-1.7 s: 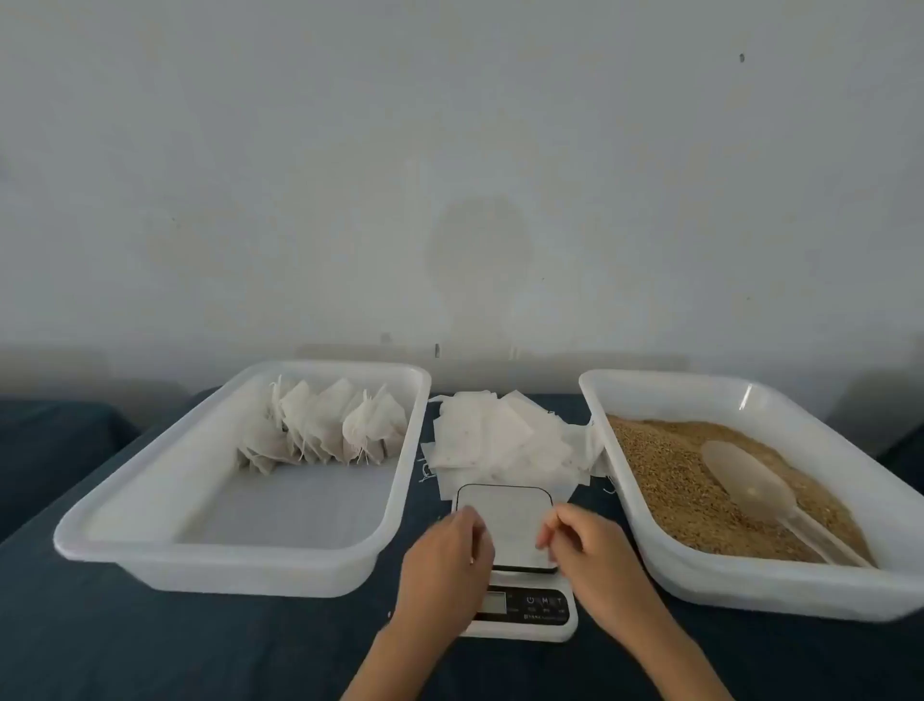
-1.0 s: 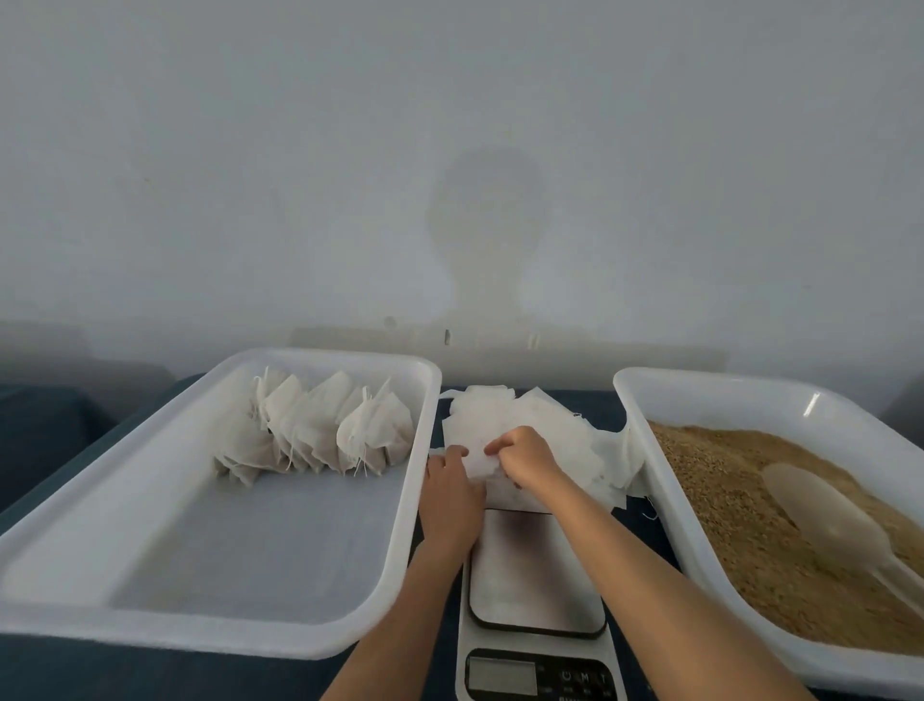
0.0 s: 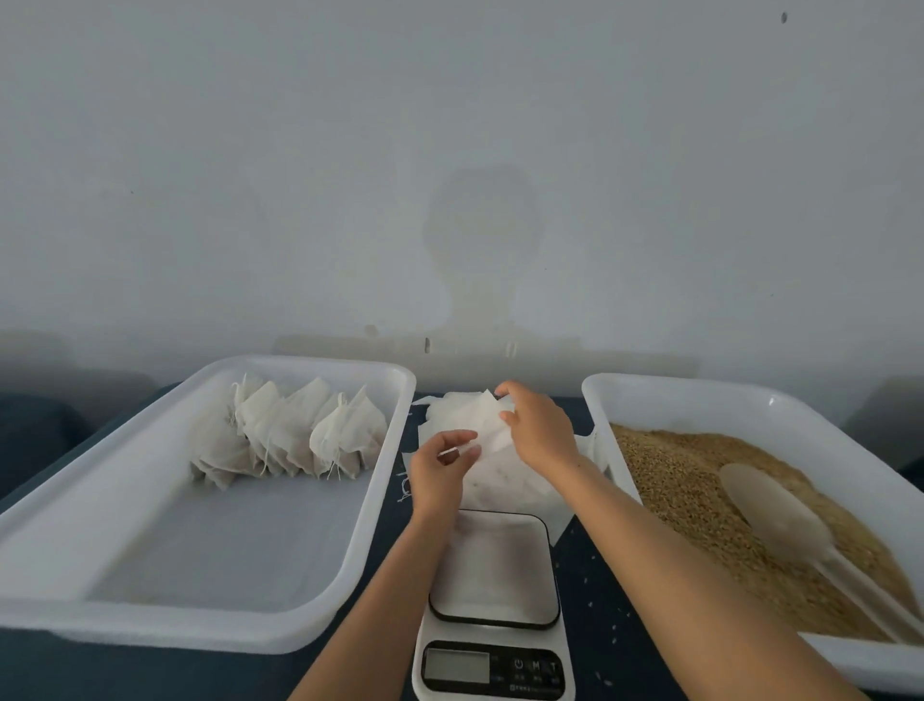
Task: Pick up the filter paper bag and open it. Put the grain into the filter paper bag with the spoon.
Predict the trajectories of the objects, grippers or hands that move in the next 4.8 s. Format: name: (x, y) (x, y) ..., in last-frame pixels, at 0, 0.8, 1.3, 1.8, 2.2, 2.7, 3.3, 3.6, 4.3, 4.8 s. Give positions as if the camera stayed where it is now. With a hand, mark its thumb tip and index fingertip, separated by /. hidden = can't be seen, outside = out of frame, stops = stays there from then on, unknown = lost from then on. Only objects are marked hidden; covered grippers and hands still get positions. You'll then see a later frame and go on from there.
white filter paper bag: (491, 425) (617, 470) (658, 449) (697, 486) (707, 491) (754, 494) (727, 502) (705, 479) (705, 489) (705, 498)
clear plastic scoop: (803, 538) hidden hidden hidden hidden hidden (798, 532) (792, 542) (807, 583) (854, 524)
left hand: (478, 448)/(479, 436) (630, 443)/(610, 427) (646, 423)/(633, 432) (698, 453)/(703, 465) (706, 460)/(710, 475) (763, 490)/(739, 491) (747, 484)/(744, 480) (712, 488)/(708, 482) (700, 496)/(709, 493) (700, 491)/(711, 490)
right hand: (507, 405)/(499, 389) (601, 435)/(606, 442) (678, 400)/(698, 418) (692, 435)/(684, 466) (709, 455)/(705, 480) (769, 478)/(775, 502) (813, 565)/(834, 519) (832, 542)/(826, 517) (846, 559)/(792, 541) (904, 549)/(911, 552)

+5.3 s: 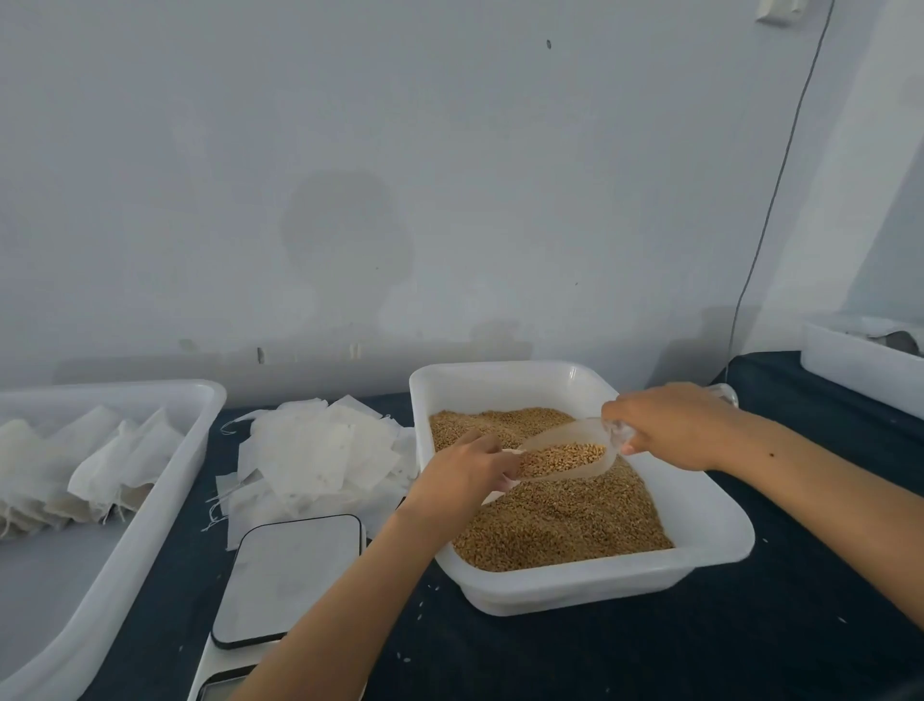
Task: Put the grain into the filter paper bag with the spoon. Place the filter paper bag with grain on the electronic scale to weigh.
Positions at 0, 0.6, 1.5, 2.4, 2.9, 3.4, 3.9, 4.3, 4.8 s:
white filter paper bag: (500, 484) (491, 492) (457, 444) (251, 560) (287, 556) (286, 552) stops
clear plastic scoop: (589, 445) (567, 419) (531, 491) (537, 496) stops
left hand: (514, 469)/(520, 464) (503, 465)/(502, 464) (430, 419)/(430, 424) (230, 507)/(225, 515) (264, 504)/(262, 517) (259, 505)/(255, 498) (265, 539)/(266, 546) (268, 533)/(263, 543) (274, 537)/(264, 552)
right hand: (615, 440)/(610, 438) (603, 391)/(582, 396) (547, 500)/(554, 498) (368, 674)/(305, 678) (360, 674)/(302, 678) (293, 525)/(301, 536) (306, 523)/(318, 545) (309, 517)/(315, 534) (311, 521)/(317, 533)

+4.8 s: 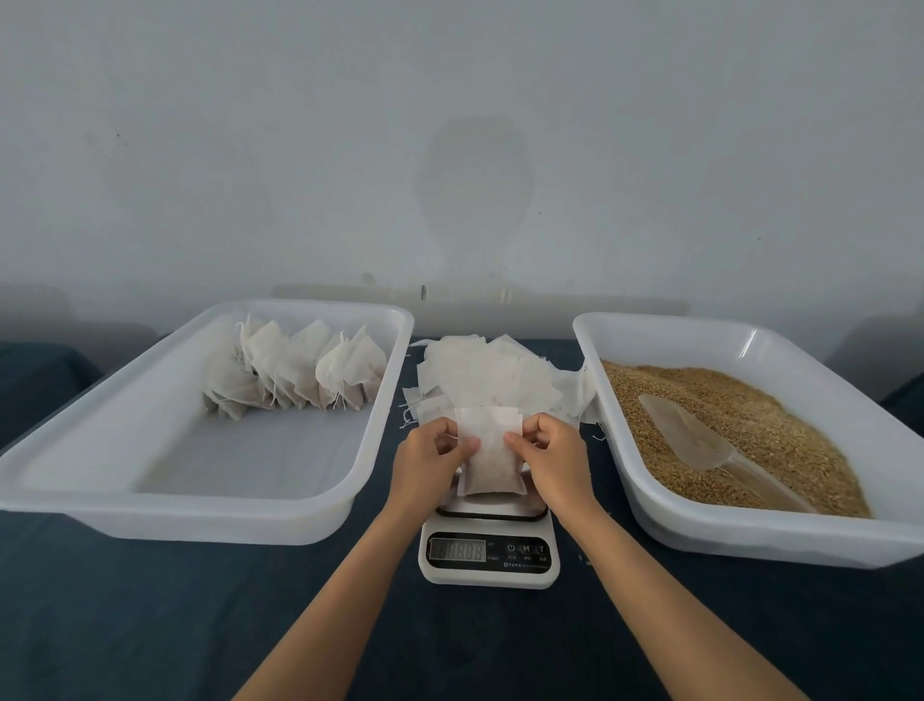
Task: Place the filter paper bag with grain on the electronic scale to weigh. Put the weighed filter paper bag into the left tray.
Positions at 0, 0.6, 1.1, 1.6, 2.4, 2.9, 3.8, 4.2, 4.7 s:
white filter paper bag: (489, 451) (494, 439) (490, 456) (490, 456) (492, 458) (595, 361) (738, 419) (744, 424) (717, 438)
left hand: (475, 439)/(470, 448) (478, 424)/(469, 434) (459, 433)/(452, 421) (426, 418)/(428, 413) (500, 413)/(479, 405) (592, 315)/(581, 335) (689, 398)/(678, 418) (704, 396)/(685, 413) (748, 400)/(746, 408)
right hand: (505, 431)/(514, 441) (510, 416)/(516, 425) (528, 430)/(522, 419) (561, 422)/(550, 409) (507, 420)/(513, 399) (575, 374)/(595, 350) (743, 417)/(757, 407) (754, 422)/(759, 403) (713, 415)/(721, 412)

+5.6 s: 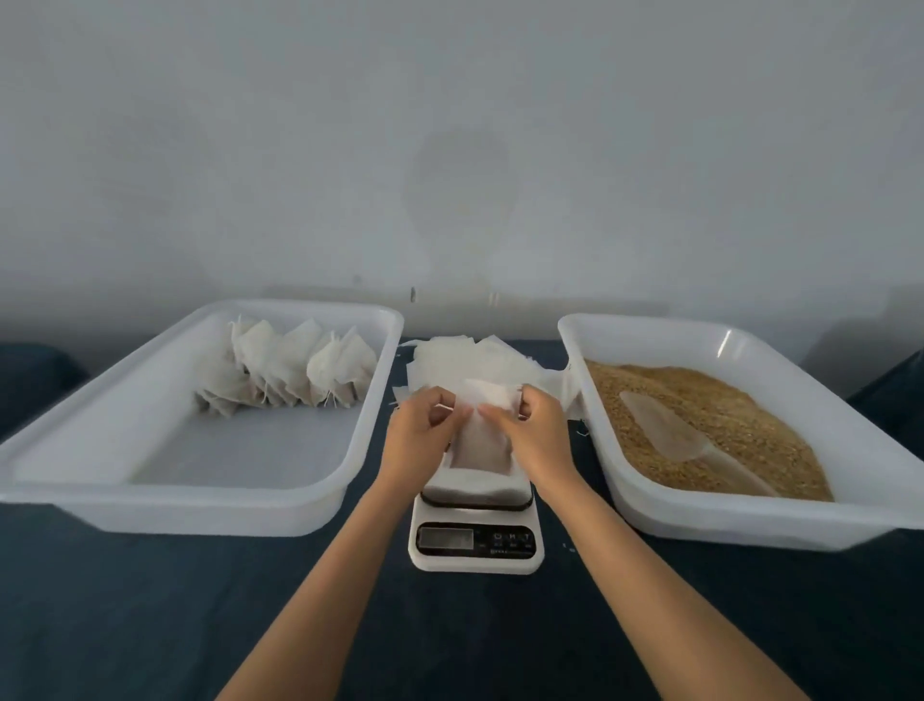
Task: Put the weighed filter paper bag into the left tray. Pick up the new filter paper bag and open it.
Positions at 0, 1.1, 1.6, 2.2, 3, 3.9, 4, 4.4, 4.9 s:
white filter paper bag: (484, 428) (470, 447) (470, 453) (446, 373) (131, 456) (87, 473) stops
white filter paper bag: hidden hidden hidden hidden hidden hidden hidden (468, 381) (549, 318)
left hand: (465, 406)/(461, 420) (431, 411)/(429, 393) (459, 436)/(435, 416) (454, 364)/(430, 361) (99, 450)/(101, 444) (240, 372)/(240, 361) (258, 373)/(258, 365) (331, 357)/(326, 350) (521, 374)/(510, 356)
right hand: (478, 404)/(503, 419) (522, 392)/(520, 379) (482, 430)/(491, 414) (441, 352)/(445, 331) (260, 454)/(250, 452) (462, 417)/(464, 383) (474, 408)/(465, 388) (500, 378)/(494, 385) (557, 313)/(579, 332)

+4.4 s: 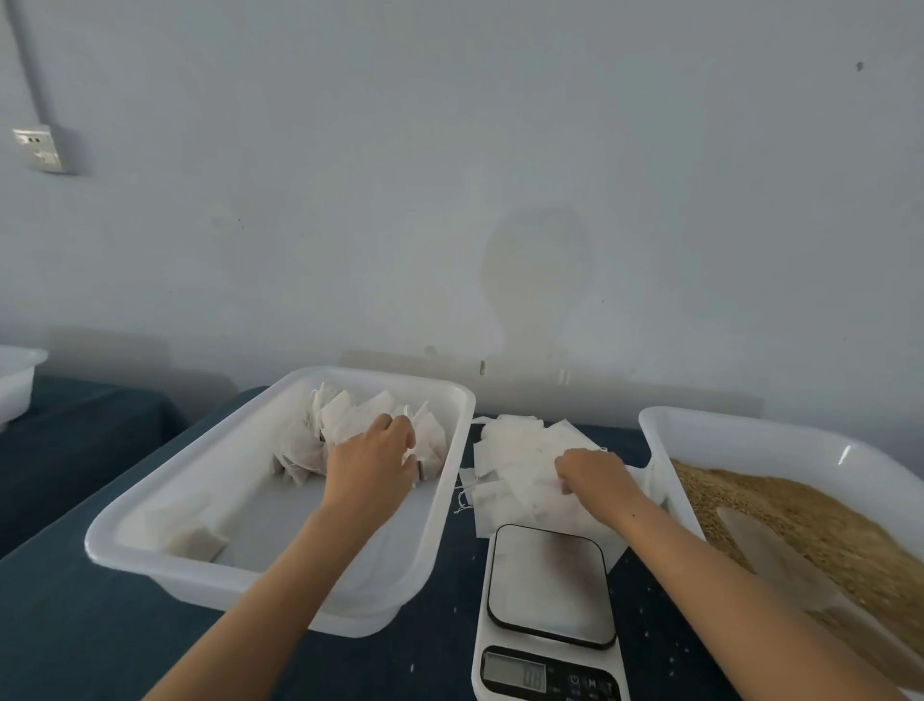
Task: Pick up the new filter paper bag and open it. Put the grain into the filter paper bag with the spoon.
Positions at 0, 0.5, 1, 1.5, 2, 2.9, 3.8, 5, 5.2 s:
white filter paper bag: (546, 474) (647, 423) (854, 538) (860, 577) (851, 583) (845, 585) (773, 551) (741, 529) (745, 555)
clear plastic scoop: (806, 581) (806, 581) (806, 581) (806, 581) (806, 581) hidden (913, 590) outside outside
left hand: (413, 440)/(408, 431) (615, 484)/(602, 462) (783, 523)/(765, 508) (891, 577)/(856, 578) (855, 547)/(846, 587) (823, 566)/(840, 570) (765, 528)/(770, 522) (720, 499)/(754, 497) (760, 517)/(774, 527)
right hand: (581, 474)/(576, 483) (655, 418)/(682, 442) (899, 533)/(873, 518) (874, 555)/(852, 588) (851, 563)/(831, 572) (851, 574)/(851, 600) (910, 594)/(917, 588) outside outside

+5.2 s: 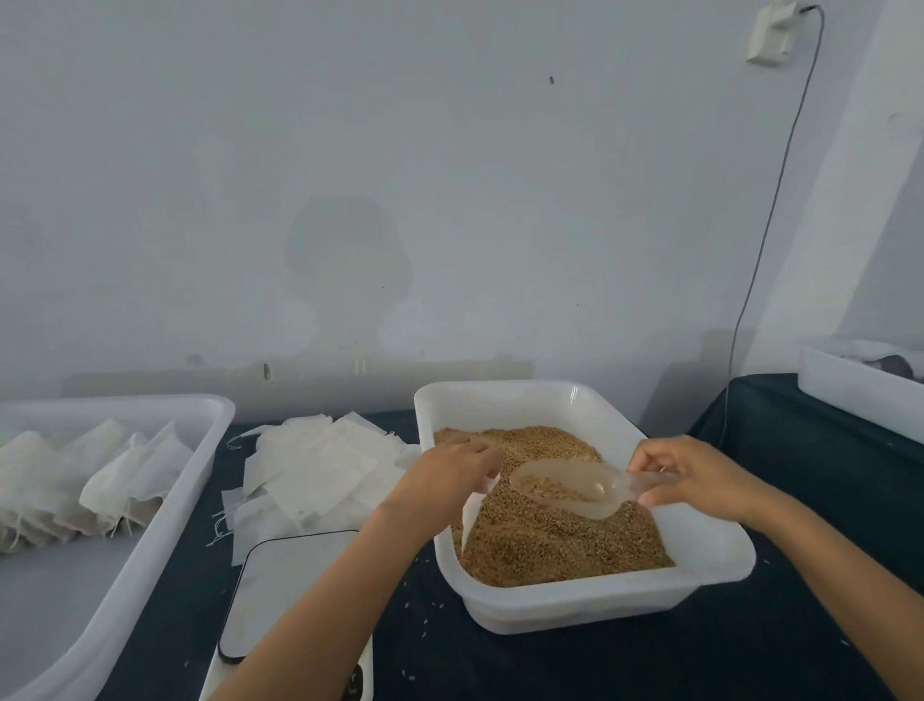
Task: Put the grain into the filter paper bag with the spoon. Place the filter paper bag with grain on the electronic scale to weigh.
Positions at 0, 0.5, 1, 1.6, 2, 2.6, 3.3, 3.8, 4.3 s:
white filter paper bag: (474, 506) (504, 517) (512, 524) (472, 441) (441, 445) (493, 493) (508, 528) (493, 450) (387, 469)
clear plastic scoop: (595, 487) (605, 449) (588, 427) (557, 498) (554, 517) (617, 462) (606, 454) (585, 500) (584, 547)
left hand: (484, 469)/(492, 475) (532, 488)/(533, 481) (527, 482)/(525, 486) (437, 408)/(443, 418) (412, 406)/(417, 418) (494, 456)/(503, 460) (519, 489)/(523, 488) (471, 416)/(476, 426) (357, 420)/(363, 434)
right hand: (635, 508)/(631, 494) (640, 436)/(627, 417) (631, 383)/(597, 385) (576, 513)/(577, 480) (583, 496)/(576, 501) (662, 469)/(657, 464) (653, 425)/(642, 436) (609, 512)/(606, 490) (419, 440)/(401, 450)

